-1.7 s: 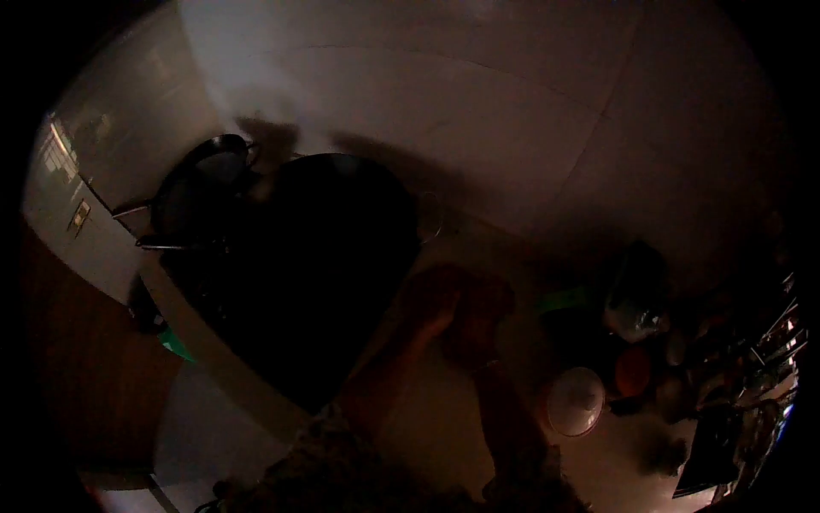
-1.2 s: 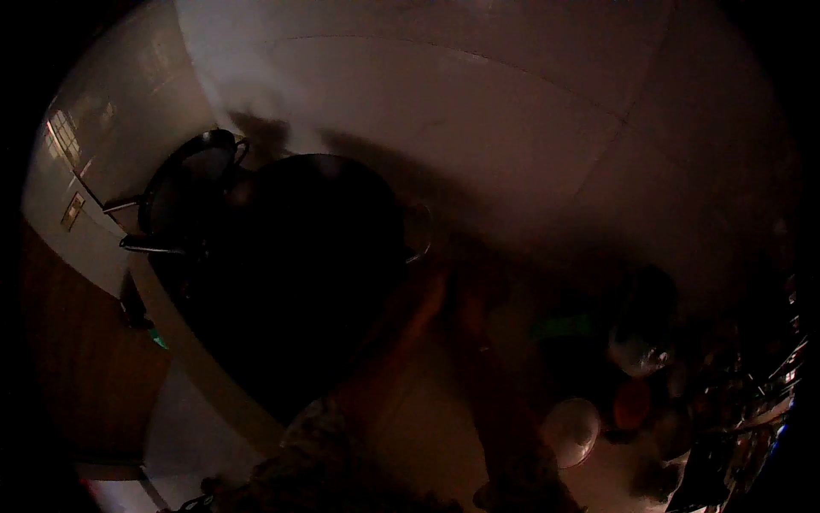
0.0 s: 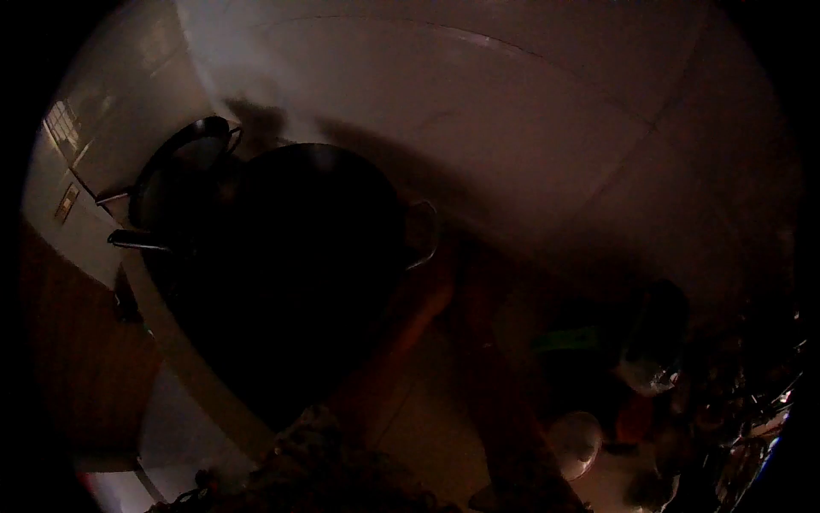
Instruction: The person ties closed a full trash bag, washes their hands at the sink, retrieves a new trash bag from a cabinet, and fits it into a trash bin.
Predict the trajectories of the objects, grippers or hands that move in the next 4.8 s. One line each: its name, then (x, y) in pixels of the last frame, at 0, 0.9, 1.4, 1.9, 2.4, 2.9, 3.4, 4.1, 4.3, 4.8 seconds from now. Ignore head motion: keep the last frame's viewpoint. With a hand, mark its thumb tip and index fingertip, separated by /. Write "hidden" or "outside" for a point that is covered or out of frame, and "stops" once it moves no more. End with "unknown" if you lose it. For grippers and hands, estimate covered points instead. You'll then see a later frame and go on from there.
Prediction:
pink cleaning cloth: hidden hidden (429, 394) (387, 439) (396, 462) (378, 494) (258, 458) (138, 304) (134, 284) (129, 247)
left hand: (450, 251)/(453, 245) (444, 269)/(444, 257) (385, 370)/(385, 349) (331, 409)/(325, 386) (377, 455)/(380, 441) (391, 499)/(388, 481) (272, 467)/(258, 444) (145, 309)/(143, 292) (140, 291)/(138, 274) (131, 252)/(131, 238)
right hand: (451, 272)/(465, 251) (452, 261)/(463, 245) (442, 385)/(446, 368) (439, 401)/(442, 382) (435, 450)/(427, 439) (384, 492)/(379, 474) (251, 467)/(244, 441) (131, 299)/(135, 281) (130, 279)/(129, 265) (128, 243)/(133, 235)

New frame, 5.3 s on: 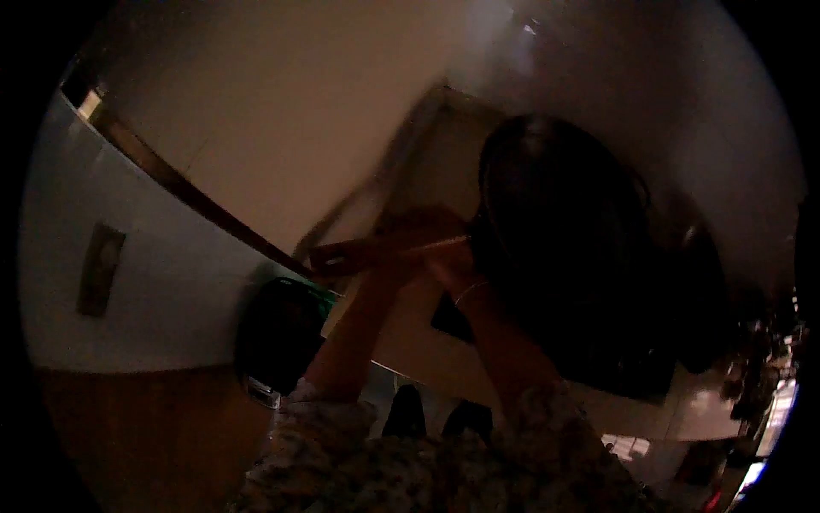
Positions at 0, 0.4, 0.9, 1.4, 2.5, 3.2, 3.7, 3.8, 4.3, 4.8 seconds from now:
pink cleaning cloth: (423, 284) (455, 289) (519, 346) (588, 414) (659, 425) (706, 434) (726, 425) (728, 425) (738, 426) (742, 420)
left hand: (424, 253)/(419, 229) (453, 296)/(461, 271) (519, 348)/(531, 325) (584, 417)/(604, 393) (653, 446)/(666, 435) (700, 451)/(710, 439) (719, 445)/(727, 439) (721, 444)/(729, 437) (732, 438)/(739, 428) (736, 431)/(743, 422)
right hand: (422, 241)/(419, 234) (464, 281)/(467, 266) (527, 353)/(533, 332) (591, 418)/(604, 403) (660, 446)/(676, 440) (706, 450)/(714, 442) (725, 443)/(730, 438) (727, 442)/(732, 437) (737, 437)/(741, 430) (742, 431)/(746, 425)

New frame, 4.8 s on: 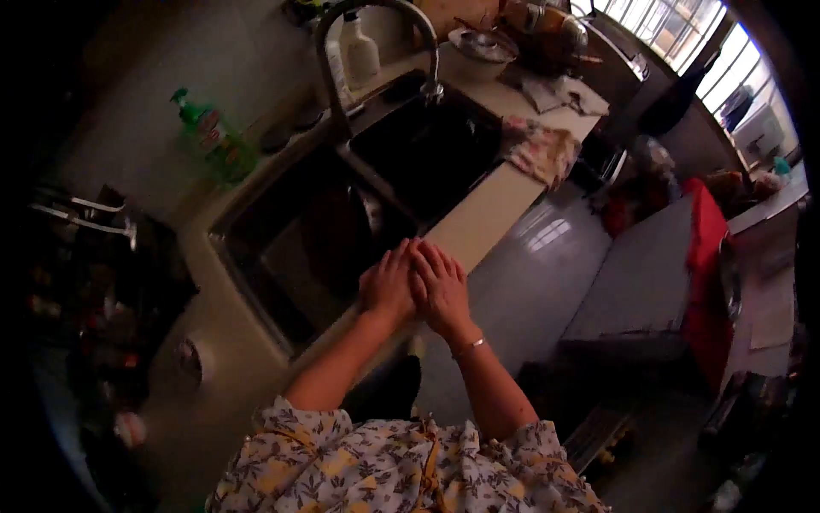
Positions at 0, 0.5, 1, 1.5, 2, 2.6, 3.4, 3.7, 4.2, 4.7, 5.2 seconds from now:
pink cleaning cloth: (369, 280) (458, 237) (455, 235) (456, 255) (453, 201) (449, 145) (432, 153) (438, 153) (443, 150) stops
black trash bag: (436, 156) (436, 156) (429, 117) (261, 122) (274, 242) (295, 236) stops
left hand: (423, 279)/(420, 244) (451, 247)/(444, 221) (453, 246)/(444, 219) (452, 253)/(457, 250) (440, 251)/(426, 223) (418, 124)/(419, 122) (412, 144)/(411, 147) (419, 152)/(421, 154) (419, 151)/(425, 148) (416, 125)/(417, 127) (425, 128)/(433, 135)
right hand: (417, 279)/(416, 252) (475, 149)/(503, 124) (431, 65)/(419, 59) (256, 12)/(244, 1) (267, 237)/(256, 223) (399, 91)/(390, 97) (415, 138)/(408, 139) (422, 129)/(419, 129) (437, 128)/(429, 129) (408, 124)/(409, 127) (412, 124)/(411, 123)

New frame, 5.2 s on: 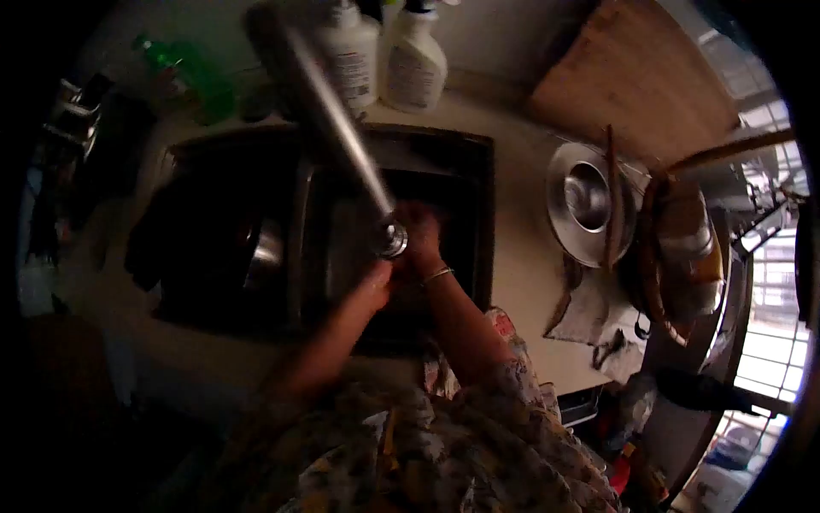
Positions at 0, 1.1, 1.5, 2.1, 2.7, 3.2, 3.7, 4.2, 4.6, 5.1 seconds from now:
pink cleaning cloth: (402, 267) (391, 263) (375, 260) (384, 249) (396, 280) (380, 252) (388, 297) (352, 333) (350, 365) (350, 365)
left hand: (395, 235)/(405, 243) (383, 238)/(394, 231) (375, 254)/(376, 257) (366, 239)/(366, 243) (372, 277)/(367, 254) (345, 268)/(322, 239) (372, 319)/(386, 294) (322, 383)/(326, 373) (261, 333)/(259, 295) (149, 290)/(108, 267)
right hand: (399, 208)/(409, 201) (391, 175)/(383, 164) (360, 143)/(350, 131) (375, 245)/(378, 248) (393, 284)/(383, 271) (409, 274)/(410, 267) (394, 330)/(385, 320) (371, 392)/(362, 374) (308, 354)/(302, 334) (131, 257)/(116, 224)

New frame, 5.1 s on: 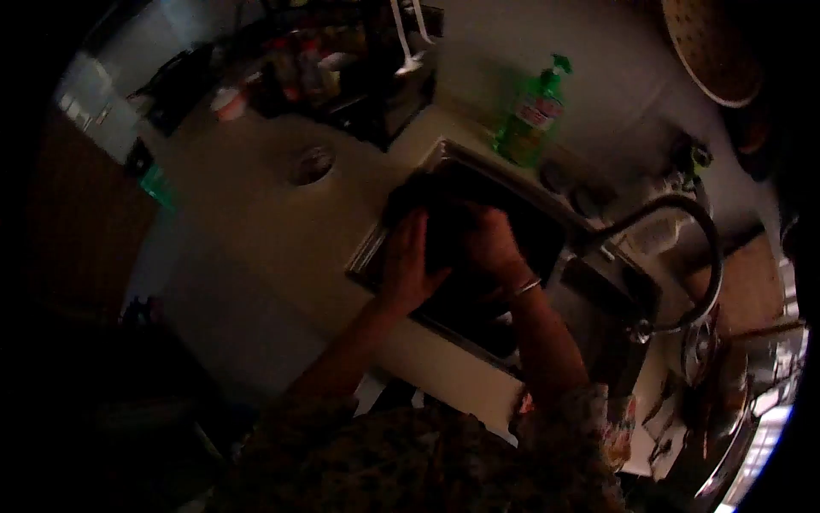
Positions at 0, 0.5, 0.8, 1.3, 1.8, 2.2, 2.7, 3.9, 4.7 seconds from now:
black trash bag: (446, 231) (461, 188) (351, 228) (163, 272) (129, 255) (123, 241) (97, 222) (76, 239) (65, 245)
left hand: (445, 263)/(422, 208) (442, 231)/(355, 151) (280, 335)/(155, 226) (125, 313)/(128, 297) (99, 261)/(94, 261) (98, 236)/(100, 240) (74, 216)/(77, 213) (59, 228)/(61, 227) (49, 239)/(48, 239)
right hand: (453, 222)/(461, 181) (471, 109)/(465, 95) (69, 200)/(67, 150) (70, 274)/(66, 266) (77, 231)/(74, 230) (78, 223)/(79, 224) (70, 193)/(70, 197) (61, 225)/(61, 226) (48, 239)/(47, 244)

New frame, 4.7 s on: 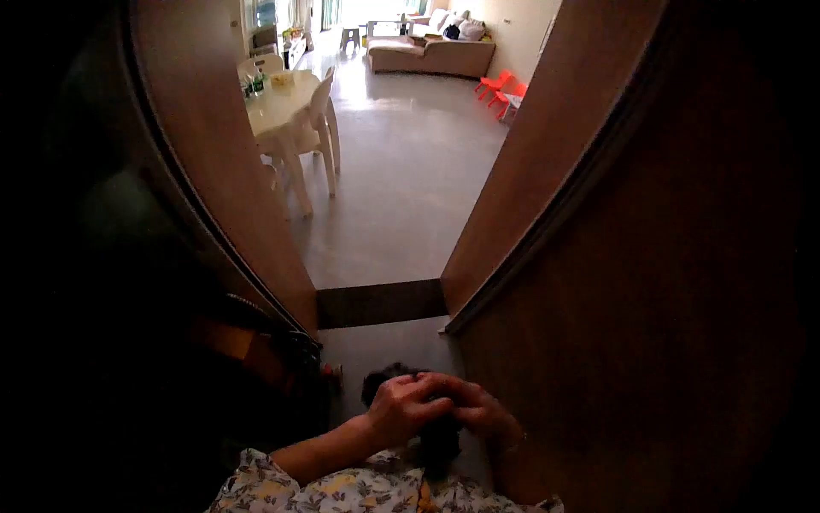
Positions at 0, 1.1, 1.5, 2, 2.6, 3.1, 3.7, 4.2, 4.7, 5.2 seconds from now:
black trash bag: (416, 410) (395, 108) (405, 71) (409, 58) (390, 37) (378, 35) (367, 21) (356, 17) (347, 11) (351, 11)
left hand: (441, 405)/(446, 405) (389, 98)/(391, 103) (415, 72)/(416, 67) (401, 66)/(403, 69) (394, 42)/(392, 44) (378, 36)/(378, 39) (364, 23)/(366, 21) (354, 17)/(354, 15) (348, 10)/(348, 9) (349, 10)/(350, 9)
right hand: (444, 406)/(426, 387) (439, 113)/(439, 112) (412, 74)/(408, 72) (411, 44)/(409, 44) (391, 33)/(397, 27) (382, 32)/(381, 31) (369, 22)/(368, 20) (354, 18)/(352, 18) (350, 11)/(348, 12) (351, 11)/(350, 12)

